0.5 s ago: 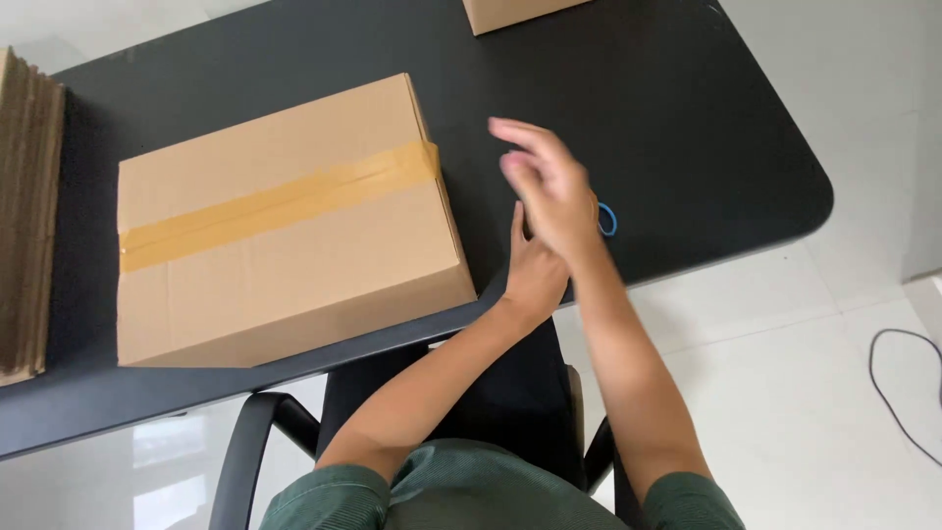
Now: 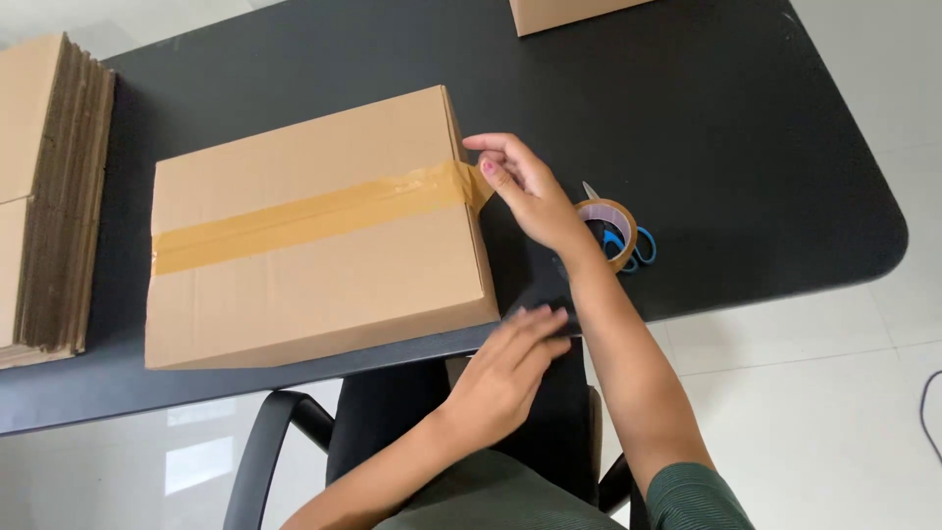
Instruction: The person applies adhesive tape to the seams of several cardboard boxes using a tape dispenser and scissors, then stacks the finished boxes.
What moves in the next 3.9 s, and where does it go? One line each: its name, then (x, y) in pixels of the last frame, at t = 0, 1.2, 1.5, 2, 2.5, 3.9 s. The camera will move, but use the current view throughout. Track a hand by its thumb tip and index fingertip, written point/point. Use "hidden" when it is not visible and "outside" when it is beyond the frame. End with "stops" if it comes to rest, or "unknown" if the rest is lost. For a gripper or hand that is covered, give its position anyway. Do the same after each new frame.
taped cardboard box: (315, 230) (323, 228) (319, 222) (323, 213) (265, 223) outside
left hand: (542, 354)/(561, 333) (203, 268)/(149, 271) (190, 281)/(196, 276) (96, 253)/(192, 240) (113, 401)/(93, 294) (300, 32)/outside
right hand: (483, 157)/(469, 134) (483, 211)/(503, 193) (479, 194)/(469, 153) (502, 189)/(473, 182) (383, 340)/(446, 218) outside

